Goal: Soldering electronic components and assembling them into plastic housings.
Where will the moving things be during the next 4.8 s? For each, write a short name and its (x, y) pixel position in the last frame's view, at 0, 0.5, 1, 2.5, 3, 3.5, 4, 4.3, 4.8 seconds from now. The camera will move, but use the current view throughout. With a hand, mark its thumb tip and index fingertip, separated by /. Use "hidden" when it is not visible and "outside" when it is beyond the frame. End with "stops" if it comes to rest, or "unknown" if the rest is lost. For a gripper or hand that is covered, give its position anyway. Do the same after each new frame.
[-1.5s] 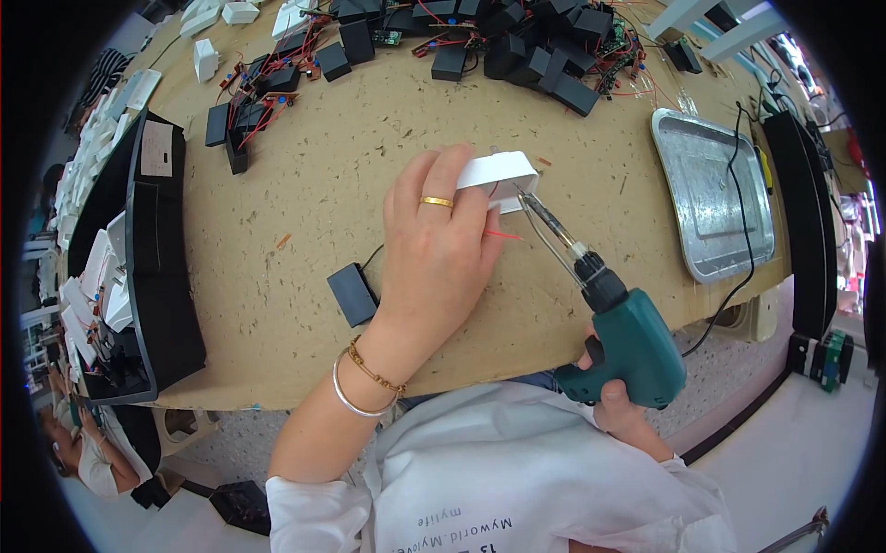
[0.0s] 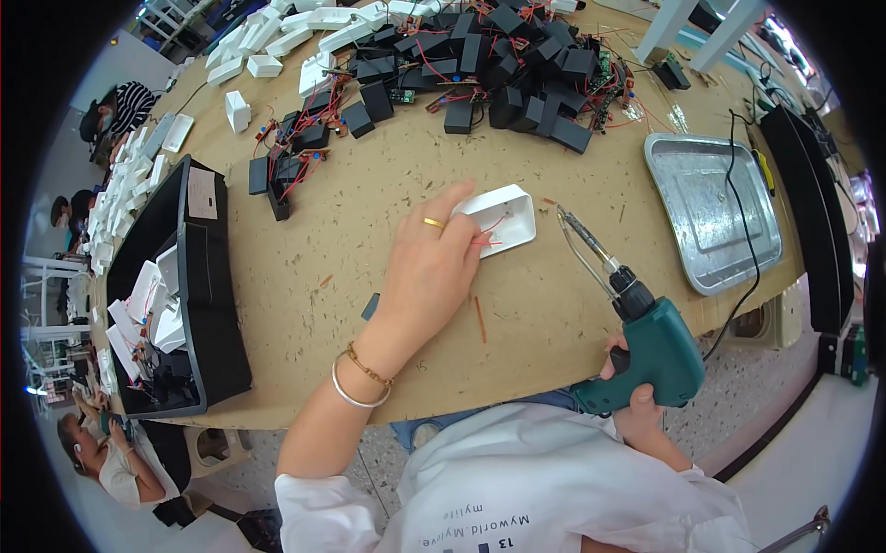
green soldering gun: (656, 346) (630, 331) (637, 312) (640, 358) (639, 356) (641, 359) (641, 364) (649, 373) (649, 369)
white plastic housing: (496, 221) (502, 214) (503, 216) (526, 254) (527, 252) (525, 252) (526, 251) (521, 254) (503, 265)
small black box with lead: (372, 308) (386, 330) stops
thin red wires: (486, 238) (502, 237) (502, 235) (520, 262) (520, 258) (518, 259) (519, 258) (519, 259) (493, 278)
left hand: (480, 244)/(468, 238) (482, 242)/(479, 233) (483, 246)/(481, 235) (501, 287)/(499, 273) (501, 283)/(499, 271) (501, 284)/(498, 272) (500, 286)/(499, 272) (500, 282)/(496, 270) (468, 328)/(471, 317)
right hand: (644, 396)/(613, 337) (605, 376)/(599, 349) (628, 361)/(608, 316) (616, 403)/(607, 365) (615, 402)/(607, 361) (621, 406)/(605, 367) (621, 409)/(604, 366) (627, 418)/(609, 367) (628, 415)/(610, 362)

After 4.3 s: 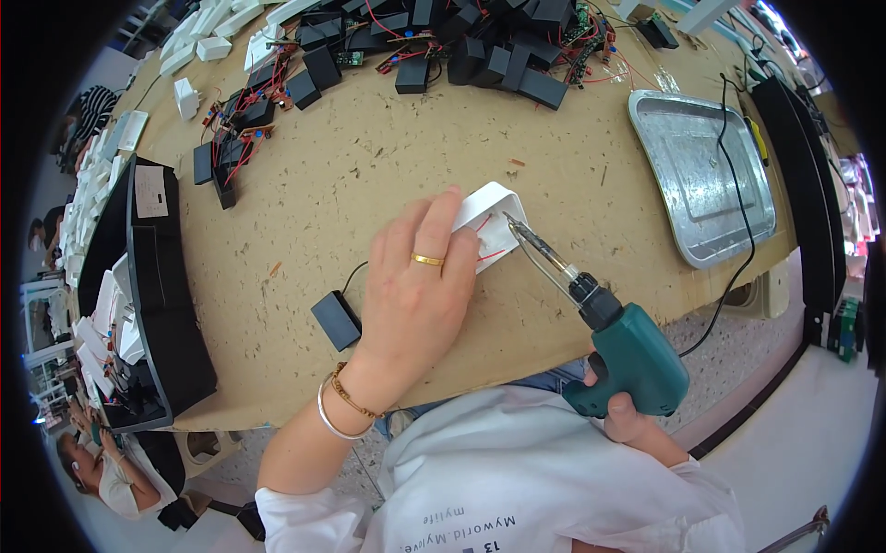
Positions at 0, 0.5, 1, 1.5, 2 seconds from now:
white plastic housing: (486, 224) (464, 237) (467, 218) (488, 210) (495, 202)
thin red wires: (483, 229) (454, 253) (460, 247) (490, 210) (494, 200)
left hand: (463, 256)/(458, 244) (428, 311)/(430, 299) (436, 275)/(432, 258) (473, 229)/(465, 232) (476, 221)/(477, 213)

